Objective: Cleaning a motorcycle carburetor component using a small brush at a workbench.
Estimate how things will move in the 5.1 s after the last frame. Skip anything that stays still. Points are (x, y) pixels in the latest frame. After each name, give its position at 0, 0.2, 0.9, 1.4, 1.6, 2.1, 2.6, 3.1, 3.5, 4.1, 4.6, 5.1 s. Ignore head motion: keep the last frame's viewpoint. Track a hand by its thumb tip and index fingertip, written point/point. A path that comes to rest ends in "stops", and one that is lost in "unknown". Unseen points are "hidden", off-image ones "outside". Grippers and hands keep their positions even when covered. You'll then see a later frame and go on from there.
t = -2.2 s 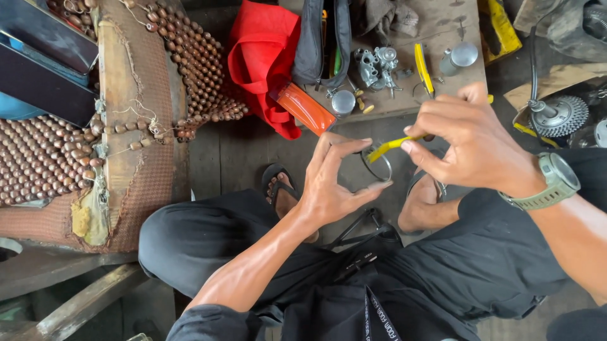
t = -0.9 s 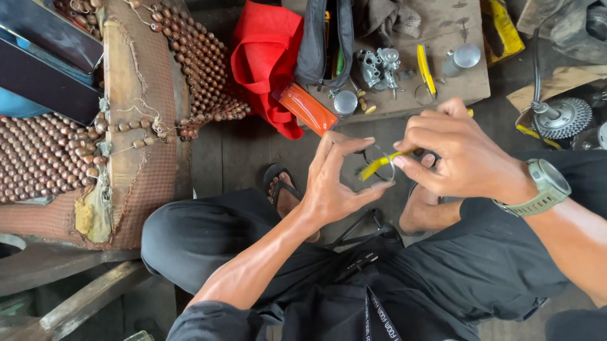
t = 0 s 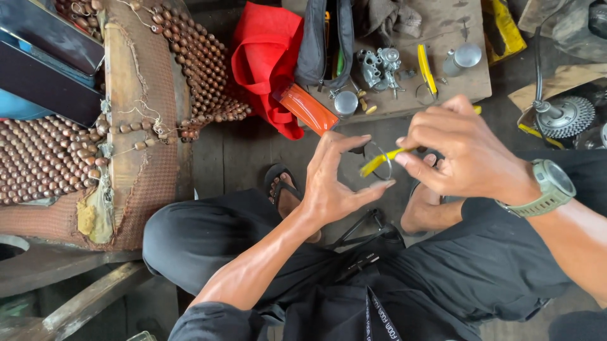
left hand: (392, 183)/(366, 138) (390, 180)/(363, 139) (391, 179)/(362, 139) (391, 181)/(371, 141) (390, 181)/(373, 143) (390, 182)/(373, 146) (390, 179)/(379, 151) (388, 178)/(380, 152) (386, 175)/(378, 147) (386, 182)/(389, 139) (397, 191)/(387, 145) (390, 178)/(379, 136)
right hand: (400, 154)/(412, 151) (403, 145)/(417, 141) (400, 153)/(411, 149) (408, 151)/(418, 148) (403, 160)/(415, 159) (414, 148)/(424, 142) (405, 157)/(418, 156) (409, 156)/(423, 154) (410, 157)/(420, 152) (405, 154)/(416, 151) (403, 156)/(417, 154) (403, 157)/(412, 153)

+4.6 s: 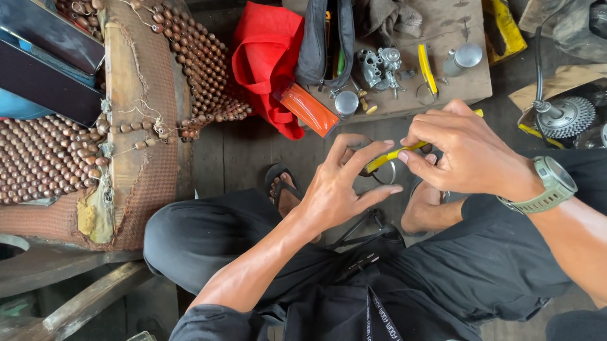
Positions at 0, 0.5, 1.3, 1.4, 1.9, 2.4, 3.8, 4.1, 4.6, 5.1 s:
thin metal ring: (381, 168) (380, 161) (379, 160) (379, 160) (379, 159) (380, 160) (376, 152) (379, 156) stops
yellow-handled wire brush: (395, 154) (395, 156) (402, 143) (396, 153) (402, 143) (394, 155) (398, 148) (400, 144) (398, 148) (399, 157)
left hand: (397, 190)/(388, 145) (391, 177)/(380, 135) (389, 173)/(376, 136) (389, 172)/(377, 136) (384, 172)/(376, 135) (385, 170)/(379, 138) (387, 173)/(388, 140) (382, 166)/(377, 134) (379, 164)/(371, 134) (358, 169)/(369, 131)
right hand: (404, 155)/(418, 154) (404, 156)/(413, 152) (410, 145)/(423, 140) (407, 154)/(416, 153) (412, 146)/(422, 141) (404, 156)/(412, 153) (404, 151)/(409, 146) (411, 147)/(417, 141) (408, 149)/(410, 146) (410, 157)/(416, 160)

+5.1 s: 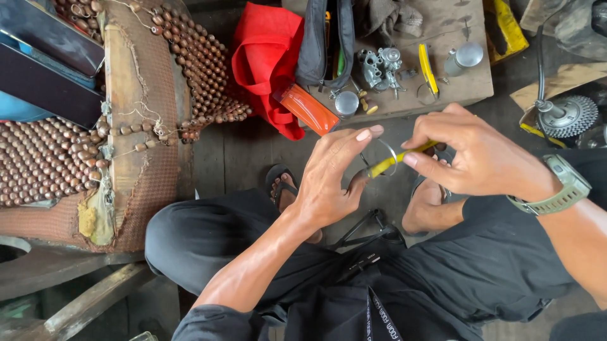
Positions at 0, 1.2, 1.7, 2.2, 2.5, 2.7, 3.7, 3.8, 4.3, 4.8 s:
yellow-handled wire brush: (398, 158) (398, 150) (395, 153) (395, 157) (394, 154) (394, 155) (395, 147) (394, 152) (395, 145) (393, 151)
left hand: (357, 171)/(368, 133) (382, 176)/(353, 119) (383, 177)/(358, 122) (384, 179)/(366, 126) (381, 180)/(373, 129) (383, 181)/(375, 132) (380, 182)/(377, 132) stops
right hand: (410, 158)/(416, 161) (407, 151)/(413, 148) (406, 154)/(412, 151) (406, 160)/(415, 158) (405, 156)/(413, 153) (404, 156)/(418, 157) (405, 151)/(426, 151) (405, 156)/(421, 155) (405, 149)/(427, 151) (403, 156)/(417, 155)

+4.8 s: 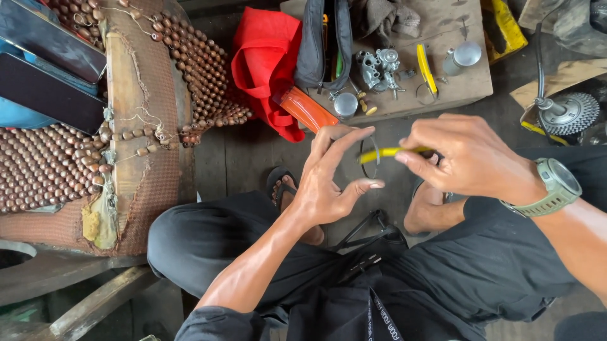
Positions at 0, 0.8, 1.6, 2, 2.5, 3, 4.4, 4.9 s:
yellow-handled wire brush: (392, 152) (391, 160) (389, 158) (389, 152) (382, 162) (384, 156) stops
left hand: (377, 184)/(370, 131) (381, 186)/(371, 132) (383, 185)/(372, 134) (382, 186)/(370, 133) (382, 184)/(368, 130) (384, 188)/(372, 137) stops
right hand: (402, 156)/(416, 155) (403, 165)/(414, 162) (400, 162)/(409, 161) (398, 155)/(402, 152) (394, 164)/(397, 162) (398, 159)/(406, 158) (393, 160)/(406, 160) (392, 160)/(408, 163)

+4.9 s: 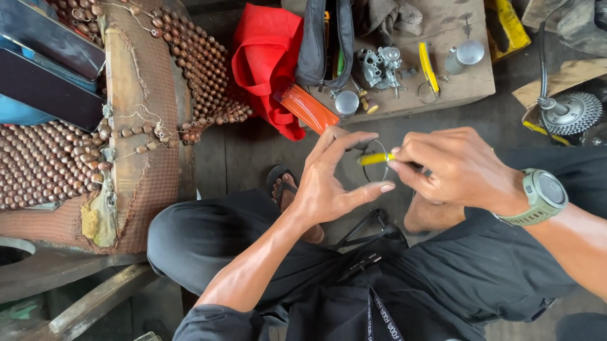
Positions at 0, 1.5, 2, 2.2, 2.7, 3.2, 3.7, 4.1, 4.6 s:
thin metal ring: (375, 162) (373, 158) (374, 157) (373, 156) (371, 154) (367, 149) (370, 150) (366, 157) (358, 154)
yellow-handled wire brush: (388, 157) (388, 155) (388, 154) (388, 151) (389, 146) (387, 145) (384, 145) (376, 146) (389, 132)
left hand: (390, 189)/(375, 137) (389, 183)/(353, 123) (388, 181)/(352, 122) (388, 180)/(350, 120) (385, 175)/(352, 122) (376, 162)/(366, 133) (381, 162)/(369, 141) (386, 161)/(368, 144) (376, 153)/(359, 141)
right hand: (394, 160)/(411, 163) (394, 159)/(412, 162) (391, 159)/(410, 161) (394, 154)/(415, 161) (394, 149)/(421, 158) (390, 148)/(414, 159) (389, 148)/(409, 158) (386, 144)/(403, 158) (392, 130)/(417, 147)

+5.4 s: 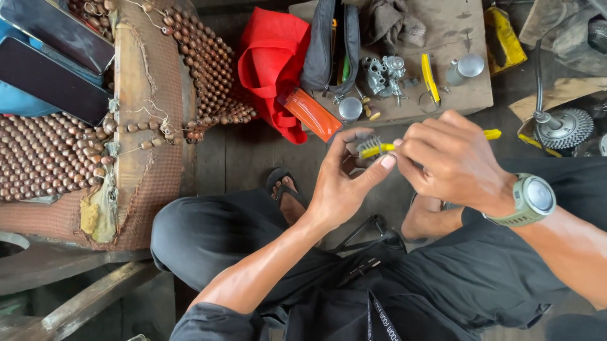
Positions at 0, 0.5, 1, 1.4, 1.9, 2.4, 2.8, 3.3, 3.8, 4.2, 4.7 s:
thin metal ring: (365, 160) (362, 156) (368, 160) (365, 158) (367, 157) (379, 159) (383, 152) (385, 154) (379, 155) (376, 170) (368, 166)
yellow-handled wire brush: (389, 147) (396, 139) (387, 146) (394, 138) (395, 137) (391, 145) (403, 132) (416, 137) (437, 117) (423, 134) (416, 131)
left hand: (389, 161)/(375, 138) (389, 156)/(373, 138) (393, 159)/(376, 142) (388, 155)/(375, 141) (387, 154)/(375, 142) (370, 146)/(373, 143) (366, 136)/(381, 148) (364, 138)/(394, 149) (358, 137)/(388, 149) (351, 152)/(373, 168) (343, 148)/(362, 166)
right hand: (394, 142)/(419, 159) (400, 139)/(420, 150) (393, 144)/(413, 154) (398, 136)/(418, 147) (398, 135)/(418, 144) (392, 138)/(416, 154) (412, 123)/(433, 144) (417, 131)/(428, 149) (438, 105)/(457, 134) (409, 139)/(428, 144) (403, 127)/(424, 143)

